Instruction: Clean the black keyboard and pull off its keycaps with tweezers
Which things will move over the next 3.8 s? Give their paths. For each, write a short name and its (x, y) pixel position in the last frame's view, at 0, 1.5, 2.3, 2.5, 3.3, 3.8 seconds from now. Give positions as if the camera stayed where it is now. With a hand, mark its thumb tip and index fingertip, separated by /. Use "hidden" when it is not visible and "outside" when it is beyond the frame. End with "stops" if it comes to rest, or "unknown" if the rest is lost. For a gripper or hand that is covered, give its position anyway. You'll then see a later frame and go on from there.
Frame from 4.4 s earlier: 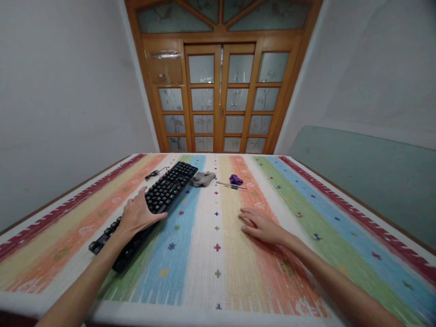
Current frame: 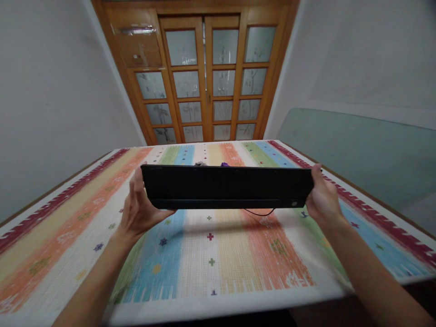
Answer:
black wired keyboard: (226, 187) (230, 200) (229, 201) (230, 199) (225, 201) (231, 199)
left hand: (175, 204)/(149, 170) (193, 229)/(206, 184) (191, 231)/(205, 188) (192, 231)/(205, 186) (186, 231)/(198, 189) (182, 234)/(195, 190)
right hand: (312, 163)/(302, 174) (248, 223)/(251, 191) (244, 219)/(250, 188) (248, 216)/(253, 187) (286, 216)/(293, 181) (301, 202)/(299, 169)

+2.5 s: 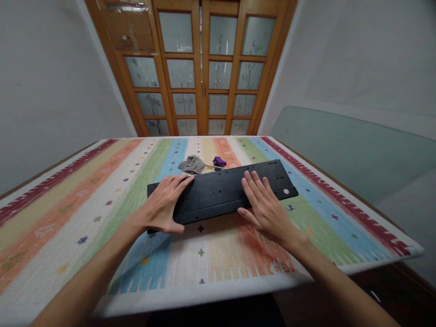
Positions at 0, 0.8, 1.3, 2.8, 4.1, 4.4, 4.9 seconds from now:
black wired keyboard: (221, 192) (216, 194) (222, 192) (207, 185) (213, 196) (211, 200) (212, 200)
left hand: (181, 223)/(196, 179) (176, 223)/(189, 182) (172, 226)/(186, 183) (122, 160)/(157, 178) (171, 193)/(166, 178) (175, 196)/(171, 183) (178, 198)/(174, 188)
right hand: (238, 208)/(244, 180) (274, 209)/(283, 174) (289, 195)/(289, 163) (277, 160)/(275, 169) (262, 213)/(262, 173) (259, 213)/(256, 179) (256, 211)/(253, 181)

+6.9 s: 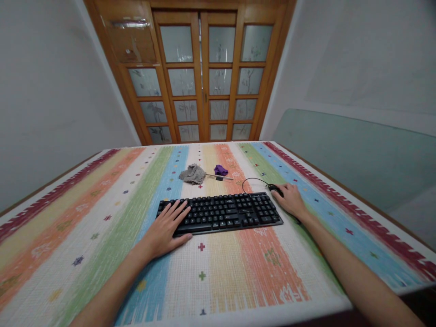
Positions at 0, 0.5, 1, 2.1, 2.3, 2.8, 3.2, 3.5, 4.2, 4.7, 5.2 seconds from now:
thin white cleaning brush: (220, 177) (220, 177) (220, 177) (218, 175) (220, 177) (222, 166) (202, 181) (186, 195) (183, 201) stops
left hand: (190, 236)/(192, 208) (189, 234)/(191, 207) (188, 232)/(192, 208) (163, 207)/(168, 198) (163, 207)/(168, 199) (162, 205)/(169, 200) (151, 201)/(162, 196) (145, 200)/(160, 199) (149, 202)/(161, 207) (149, 201)/(158, 209) (151, 203)/(157, 212)
right hand: (273, 190)/(272, 186) (273, 190)/(272, 187) (271, 191)/(273, 185) (228, 177)/(226, 180) (229, 178)/(226, 180) (234, 170)/(231, 173) (217, 182)/(218, 184) (204, 192)/(204, 198) (196, 197)/(190, 200) (187, 203)/(185, 205) (189, 204)/(187, 206)

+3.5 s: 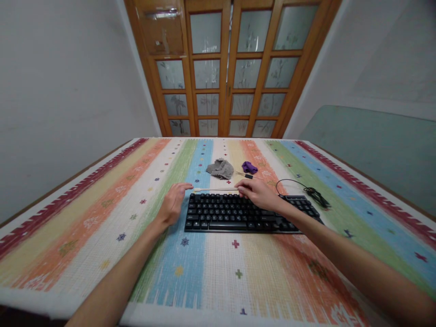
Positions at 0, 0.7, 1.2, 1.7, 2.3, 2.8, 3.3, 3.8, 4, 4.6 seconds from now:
thin white cleaning brush: (221, 189) (216, 194) (212, 195) (215, 195) (215, 196) (220, 197) (229, 197) (239, 197) (242, 198) (261, 199)
left hand: (182, 188)/(193, 189) (185, 191)/(193, 197) (184, 190)/(189, 199) (186, 192)/(189, 201) (187, 192)/(193, 201) (188, 194)/(196, 197) (189, 195)/(197, 199) (195, 201)/(199, 194) (202, 217)/(203, 194) (202, 232)/(204, 191)
right hand: (238, 188)/(237, 194) (228, 192)/(221, 195) (219, 197)/(216, 198) (221, 198)/(218, 199) (220, 199)/(215, 197) (226, 199)/(222, 199) (237, 199)/(232, 200) (247, 199)/(242, 200) (250, 200)/(247, 201) (269, 201)/(266, 203)

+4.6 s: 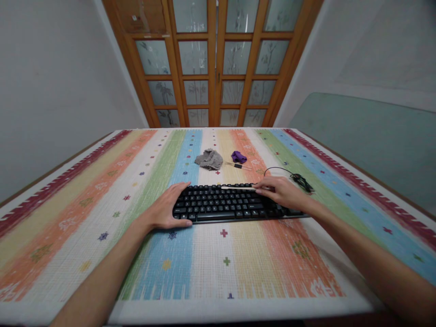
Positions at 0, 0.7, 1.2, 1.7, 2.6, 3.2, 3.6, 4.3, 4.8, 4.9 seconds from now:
thin white cleaning brush: (247, 188) (266, 191) (281, 192) (294, 192) (249, 189) (196, 192) (197, 194) (211, 194) (228, 193) (230, 193)
left hand: (190, 224)/(191, 184) (190, 223)/(192, 184) (188, 212)/(189, 183) (186, 205)/(188, 183) (172, 186)/(178, 178) (167, 182)/(175, 188) (170, 184)/(177, 191) (172, 186)/(180, 193) stops
right hand: (256, 190)/(254, 191) (278, 194)/(272, 194) (295, 196)/(286, 194) (308, 198)/(298, 195) (257, 190)/(247, 190) (202, 193)/(200, 196) (204, 196)/(201, 197) (220, 196)/(216, 196) (236, 195)/(231, 194) (240, 194)/(234, 193)

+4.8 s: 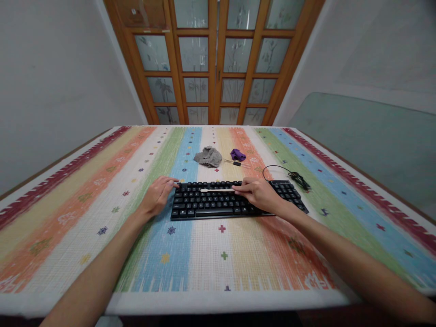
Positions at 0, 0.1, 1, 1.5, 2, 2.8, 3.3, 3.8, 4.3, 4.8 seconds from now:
thin white cleaning brush: (226, 190) (229, 190) (258, 189) (272, 189) (284, 188) (307, 188) (319, 188) (328, 187) (285, 176) (197, 192)
left hand: (172, 182)/(179, 190) (172, 182)/(179, 189) (173, 182)/(181, 183) (175, 183)/(181, 179) (175, 183)/(180, 177) (176, 184)/(180, 177) (176, 183)/(180, 177) (176, 183)/(180, 178) (174, 183)/(181, 181) (165, 181)/(179, 185)
right hand: (235, 191)/(229, 191) (238, 191)/(233, 190) (268, 190)/(261, 189) (282, 189)/(274, 188) (295, 189)/(287, 189) (317, 190)/(311, 190) (324, 192)/(321, 190) (338, 187)/(335, 186) (298, 176)/(290, 174) (204, 191)/(201, 191)

